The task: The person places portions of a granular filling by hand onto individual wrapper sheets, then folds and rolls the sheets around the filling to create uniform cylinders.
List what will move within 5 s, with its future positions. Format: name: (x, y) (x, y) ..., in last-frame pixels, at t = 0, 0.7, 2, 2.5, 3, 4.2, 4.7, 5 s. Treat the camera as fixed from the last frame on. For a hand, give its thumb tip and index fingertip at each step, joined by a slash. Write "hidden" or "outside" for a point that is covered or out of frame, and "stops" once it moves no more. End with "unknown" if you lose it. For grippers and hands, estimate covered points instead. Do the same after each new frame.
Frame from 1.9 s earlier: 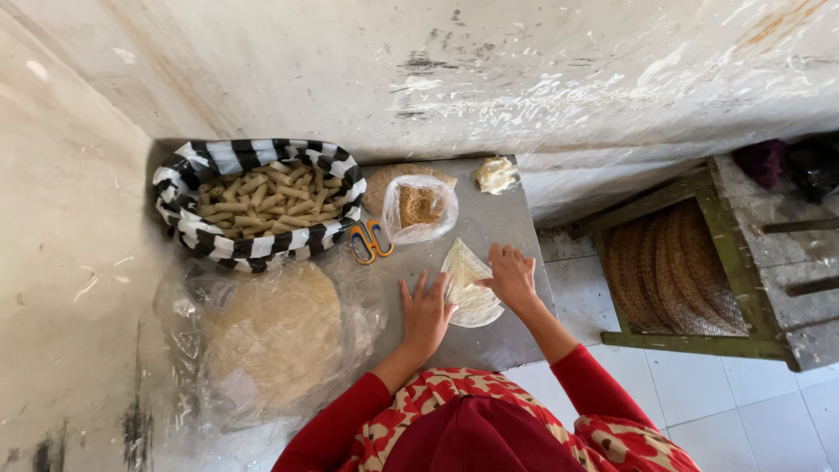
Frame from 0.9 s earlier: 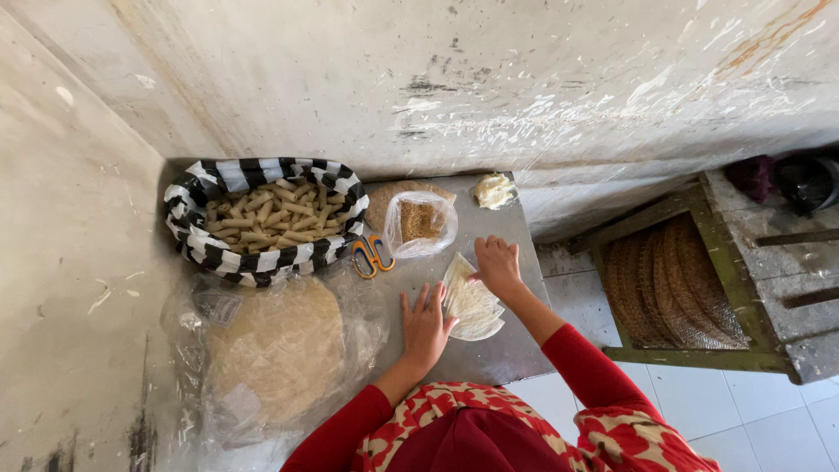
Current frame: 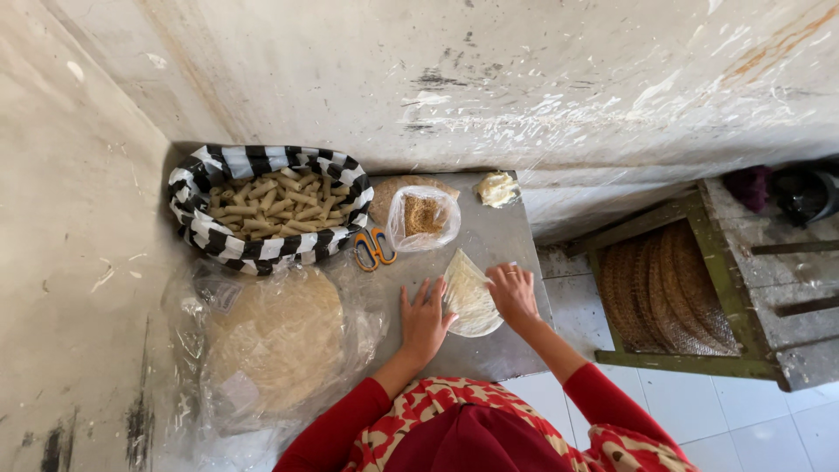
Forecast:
quarter-circle wrapper sheet: hidden hidden (482, 323) (479, 317) (425, 308) (435, 309) (427, 285) (442, 280)
quarter-circle wrapper sheet: (471, 298) (471, 298) (469, 298) (465, 297) (445, 296) (451, 291) (455, 311) (445, 322)
quarter-circle wrapper sheet: hidden hidden hidden hidden (481, 283) (493, 262) stops
left hand: (455, 316)/(440, 279) (453, 316)/(439, 277) (450, 317)/(436, 303) (441, 312)/(437, 299) (389, 307)/(392, 289) (399, 306)/(416, 277) (396, 289)/(398, 256) (421, 296)/(420, 279)
right hand: (491, 286)/(490, 271) (470, 320)/(480, 253) (485, 284)/(492, 278) (486, 275)/(489, 273) (494, 280)/(494, 270) (459, 307)/(457, 301) (460, 323)/(459, 320) (450, 343)/(452, 340)

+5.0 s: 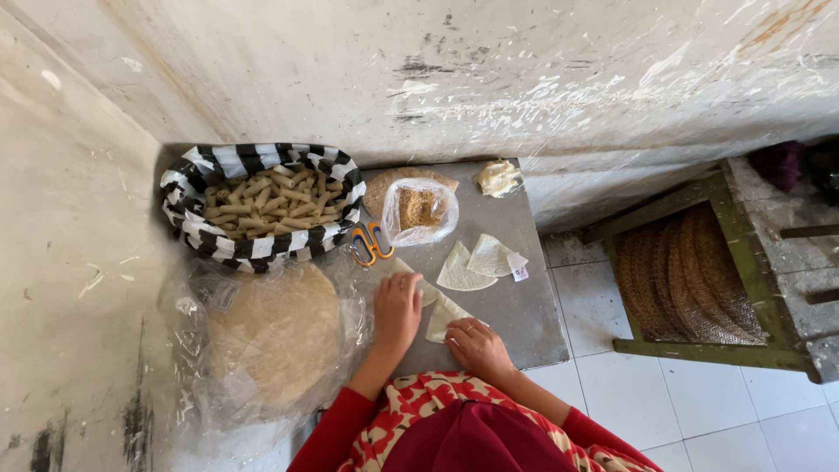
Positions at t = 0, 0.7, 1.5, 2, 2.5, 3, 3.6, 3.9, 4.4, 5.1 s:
quarter-circle wrapper sheet: (492, 257) (487, 256) (493, 258) (493, 258) (493, 258) (489, 257) (505, 259) (506, 299) stops
left hand: (419, 293)/(418, 276) (450, 277)/(432, 267) (441, 273)/(438, 261) (429, 288)/(425, 281) (419, 316)/(416, 304) (425, 316)/(425, 302) (427, 314)/(428, 301) (431, 316)/(431, 303) (431, 321)/(432, 307) (430, 337)/(432, 324)
right hand: (449, 340)/(451, 337) (501, 252)/(508, 244) (475, 291)/(477, 285) (472, 324)/(471, 316) (486, 326)/(485, 319) (505, 257)/(518, 248) (517, 248)/(523, 233) (526, 299)/(536, 282) (532, 300)/(541, 282) (536, 274)/(518, 284)

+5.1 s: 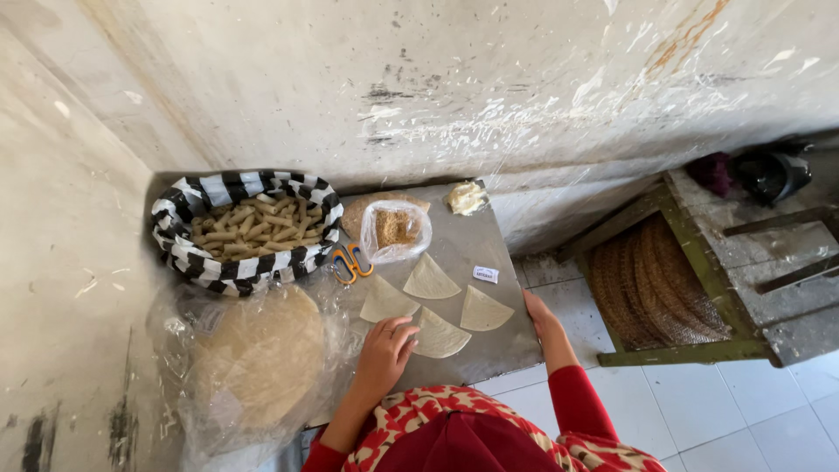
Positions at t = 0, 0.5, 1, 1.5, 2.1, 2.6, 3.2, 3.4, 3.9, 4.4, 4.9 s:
small white paper label scoop: (485, 274) (485, 274) (485, 274) (485, 274) (485, 274) (485, 274) (485, 274) (485, 274) (485, 274) (485, 274) (424, 280)
left hand: (414, 340)/(415, 327) (422, 376)/(420, 361) (414, 383)/(407, 369) (394, 367)/(381, 359) (385, 372)/(376, 366) (386, 374)/(380, 370) (387, 372)/(382, 367) (386, 368)/(380, 363) (393, 364)/(385, 355) (400, 327)/(394, 322) (427, 292)/(417, 278)
right hand: (514, 280)/(498, 291) (516, 304)/(502, 311) (522, 306)/(509, 311) (525, 308)/(519, 311) (520, 294)/(508, 301) (507, 264)/(498, 269) (506, 251)/(497, 257) (500, 232)/(490, 239) (503, 215)/(498, 215) (505, 257)/(505, 251) (442, 276)/(441, 273)

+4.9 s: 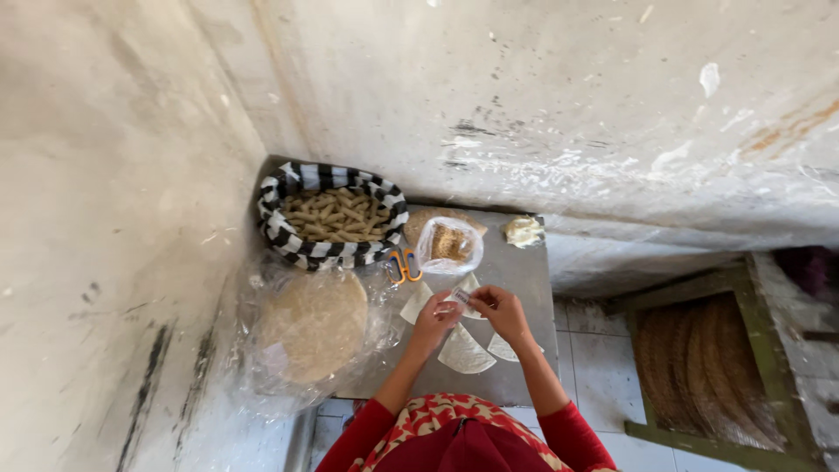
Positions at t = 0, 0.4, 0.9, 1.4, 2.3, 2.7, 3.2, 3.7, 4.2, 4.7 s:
small white paper label scoop: (456, 300) (453, 301) (450, 317) (458, 270) (453, 243) (458, 242) (438, 305) (430, 313) (432, 312) (446, 311)
left hand: (456, 312)/(449, 296) (444, 311)/(443, 312) (448, 317)/(450, 315) (416, 319)/(422, 316) (411, 331)/(405, 316) (412, 331)/(407, 316) (409, 332)/(402, 315) (410, 334)/(406, 320) stops
right hand: (474, 302)/(473, 298) (454, 311)/(459, 288) (461, 319)/(458, 316) (473, 271)/(472, 265) (459, 241)/(458, 238) (465, 243)/(463, 239) (450, 305)/(447, 301) (442, 312)/(440, 308) (445, 310)/(442, 306) (459, 312)/(457, 308)

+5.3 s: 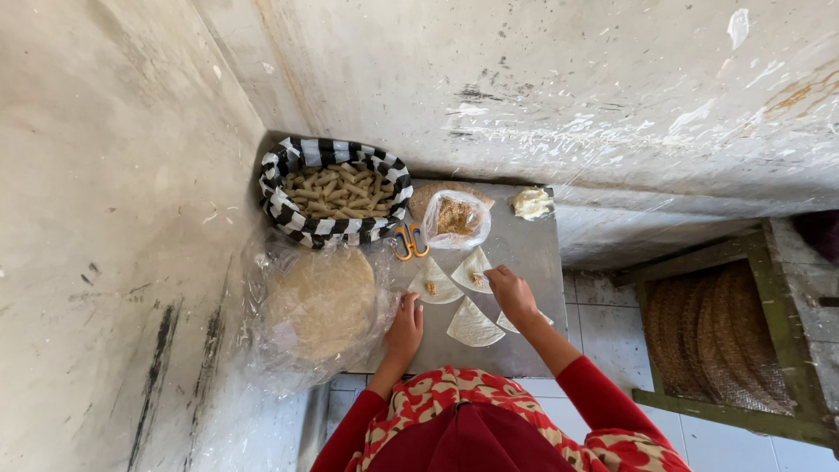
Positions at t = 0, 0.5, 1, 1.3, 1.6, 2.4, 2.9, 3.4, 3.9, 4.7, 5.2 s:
small white paper label scoop: (482, 275) (475, 229) (461, 224) (454, 220) (465, 219) (484, 318) (484, 329) (496, 329) (545, 318) (522, 291) (466, 220)
left hand: (420, 308)/(416, 295) (419, 306)/(416, 293) (421, 305)/(418, 293) (420, 304)/(417, 292) (421, 306)/(419, 293) (440, 318)/(439, 305) (460, 336)/(454, 320) (458, 336)/(455, 321) (460, 333)/(458, 319) (458, 333)/(455, 320) (448, 330)/(446, 320)
right hand: (491, 280)/(489, 274) (486, 228)/(484, 225) (466, 219)/(464, 218) (461, 215)/(459, 213) (470, 215)/(468, 213) (496, 319)/(492, 314) (494, 326)/(491, 322) (509, 330)/(505, 326) (552, 318)/(549, 312) (531, 285)/(528, 277) (474, 210)/(474, 207)

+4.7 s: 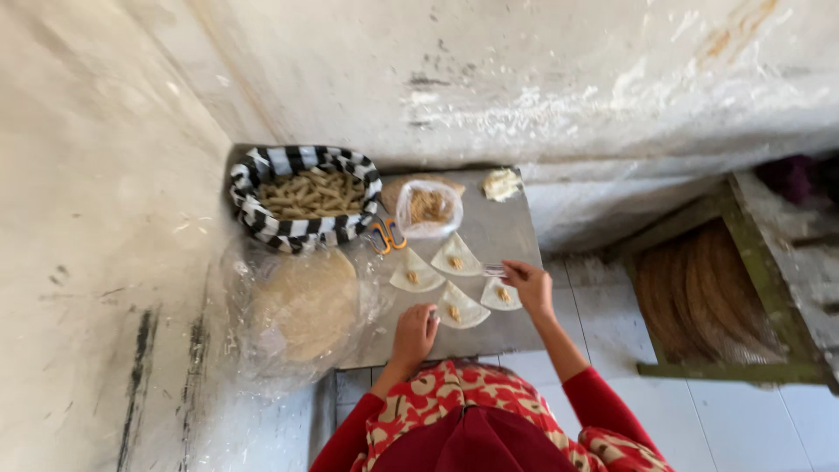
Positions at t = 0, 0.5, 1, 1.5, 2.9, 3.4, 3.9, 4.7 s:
quarter-circle wrapper sheet: (459, 308) (459, 308) (459, 308) (459, 308) (459, 308) (446, 314) (442, 308) (441, 305)
small white paper label scoop: (494, 271) (434, 210) (427, 208) (441, 238) (493, 256) stops
right hand: (504, 266)/(501, 259) (441, 201)/(441, 198) (435, 202)/(435, 198) (457, 237)/(455, 235) (509, 248)/(509, 240) (465, 319)/(468, 309) (448, 322)/(450, 308) (447, 329)/(445, 314)

